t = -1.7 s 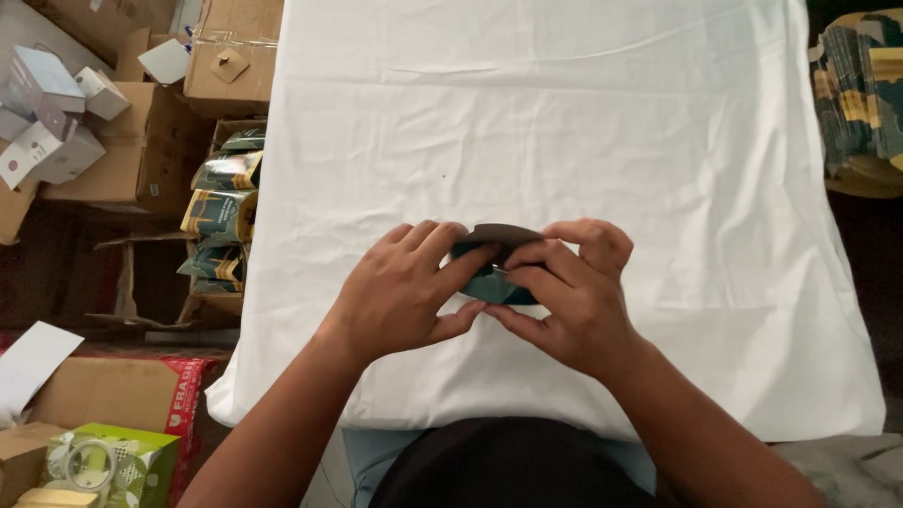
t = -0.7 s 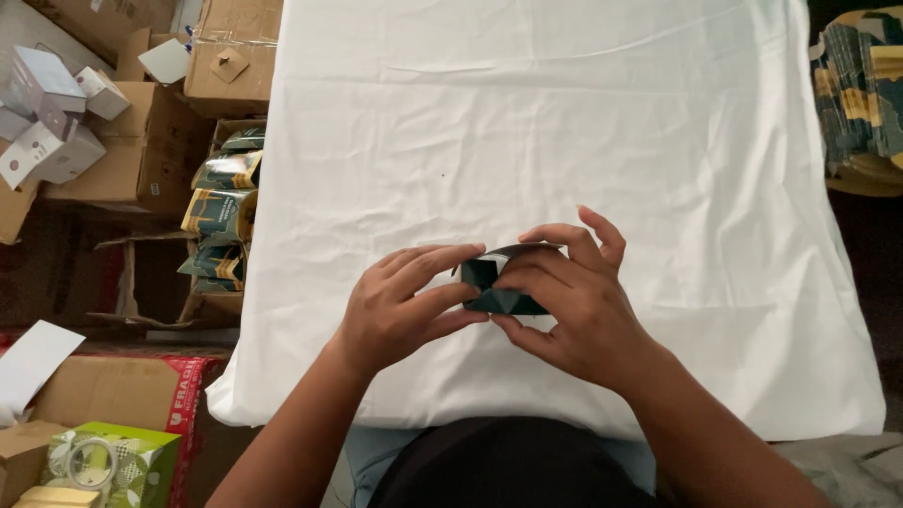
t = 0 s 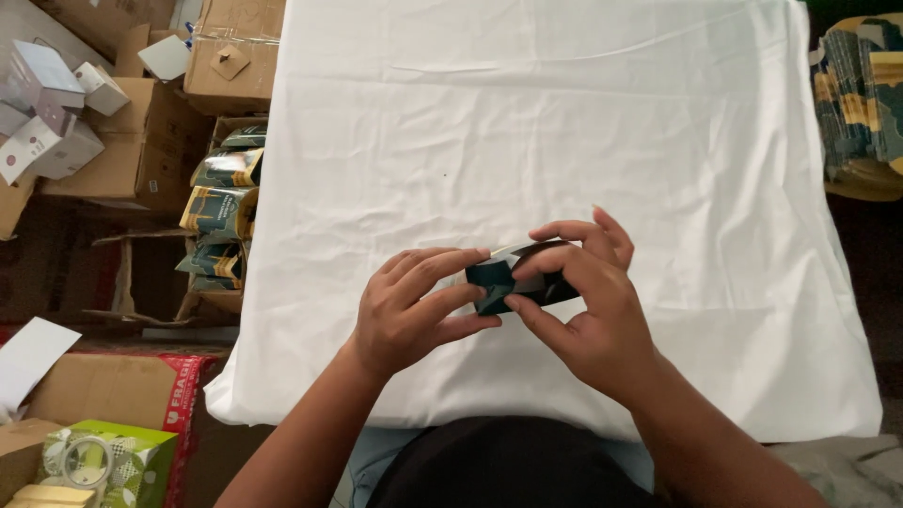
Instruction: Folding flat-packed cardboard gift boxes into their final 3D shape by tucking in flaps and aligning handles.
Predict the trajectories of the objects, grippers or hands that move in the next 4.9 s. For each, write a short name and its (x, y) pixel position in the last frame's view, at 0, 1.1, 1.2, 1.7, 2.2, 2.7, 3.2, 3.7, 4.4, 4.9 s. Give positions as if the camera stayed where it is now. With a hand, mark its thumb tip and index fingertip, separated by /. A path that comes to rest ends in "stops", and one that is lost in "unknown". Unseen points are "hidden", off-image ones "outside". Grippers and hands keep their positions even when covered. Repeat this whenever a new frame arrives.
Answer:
green and gold cardboard gift box with cord handle: (519, 279) (522, 273) (518, 270) (514, 267) (523, 305) (506, 282) (510, 327) (494, 304) (513, 322) (526, 327)
left hand: (504, 316)/(477, 291) (498, 300)/(478, 282) (493, 303)/(483, 272) (452, 287)/(487, 263) (470, 295)/(508, 239) (508, 291)/(488, 222) (509, 325)/(525, 266) (480, 290)/(495, 236) (530, 402)/(522, 248) (545, 399)/(527, 267)
right hand: (509, 297)/(522, 280) (546, 307)/(577, 249) (557, 319)/(582, 237) (557, 296)/(546, 258) (515, 360)/(546, 265) (495, 331)/(512, 289) (532, 292)/(550, 327) (519, 329)/(539, 355) (550, 328)/(544, 318) (549, 310)/(562, 287)

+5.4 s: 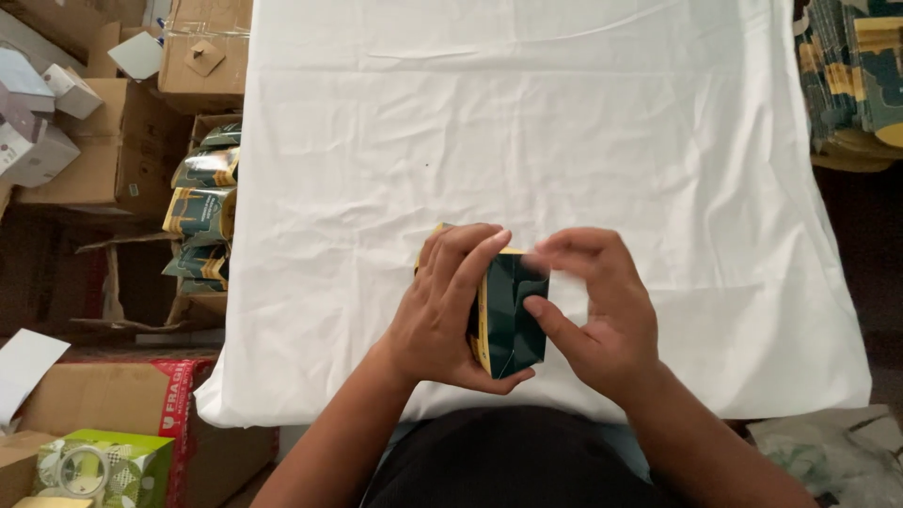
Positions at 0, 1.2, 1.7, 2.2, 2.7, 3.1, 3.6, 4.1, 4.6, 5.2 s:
green and gold cardboard gift box with cord handle: (508, 312) (516, 283) (488, 219) (518, 249) (525, 239) (520, 239) (525, 242) (536, 247) stops
left hand: (539, 375)/(507, 234) (493, 336)/(480, 280) (368, 198)/(392, 201) (510, 280)/(488, 214) (502, 272)/(493, 232) (504, 274)/(493, 232) (507, 277)/(496, 224) (535, 279)/(540, 260) (516, 264)/(527, 244) (514, 262)/(525, 252)
right hand: (530, 297)/(536, 250) (552, 323)/(565, 261) (524, 289)/(558, 191) (512, 269)/(519, 198) (619, 230)/(616, 224) (535, 236)/(544, 213) (557, 261)/(548, 238) (557, 240)/(556, 226) (554, 266)/(557, 240) (567, 266)/(557, 241)

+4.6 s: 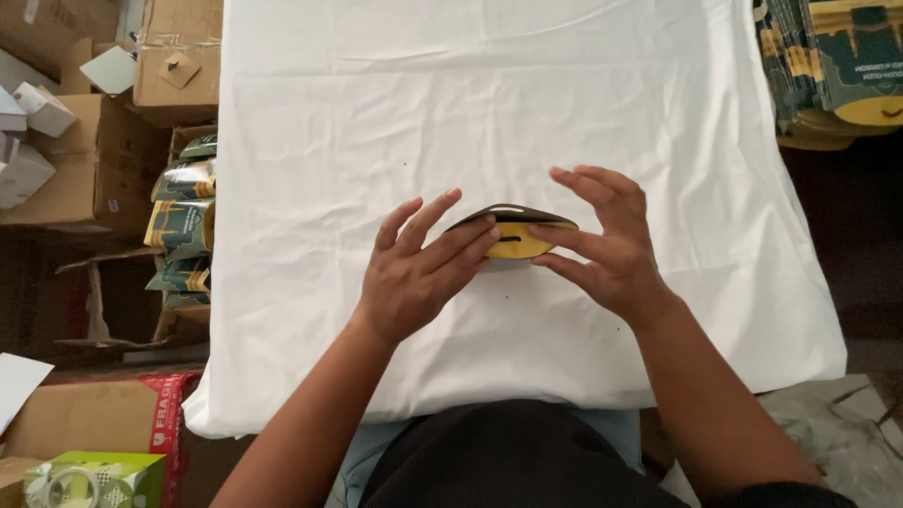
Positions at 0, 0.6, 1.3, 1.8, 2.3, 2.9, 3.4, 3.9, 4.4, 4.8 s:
green and gold cardboard gift box with cord handle: (514, 237) (511, 235) (508, 234) (507, 240) (513, 245) (507, 246) (516, 243) (511, 244) (511, 245) (496, 244)
left hand: (491, 252)/(500, 232) (489, 251)/(499, 240) (479, 248)/(489, 241) (485, 254)/(483, 206) (491, 258)/(487, 249) (494, 264)/(481, 249) (500, 257)/(490, 248) (495, 258)/(492, 258) (495, 259)/(500, 259) (495, 256)/(502, 258)
right hand: (529, 253)/(531, 227) (541, 252)/(530, 227) (551, 242)/(542, 218) (541, 252)/(542, 209) (538, 258)/(539, 247) (519, 269)/(517, 233) (553, 254)/(563, 251) (559, 223)/(578, 230) (523, 238)/(533, 228) (507, 235)/(524, 244)

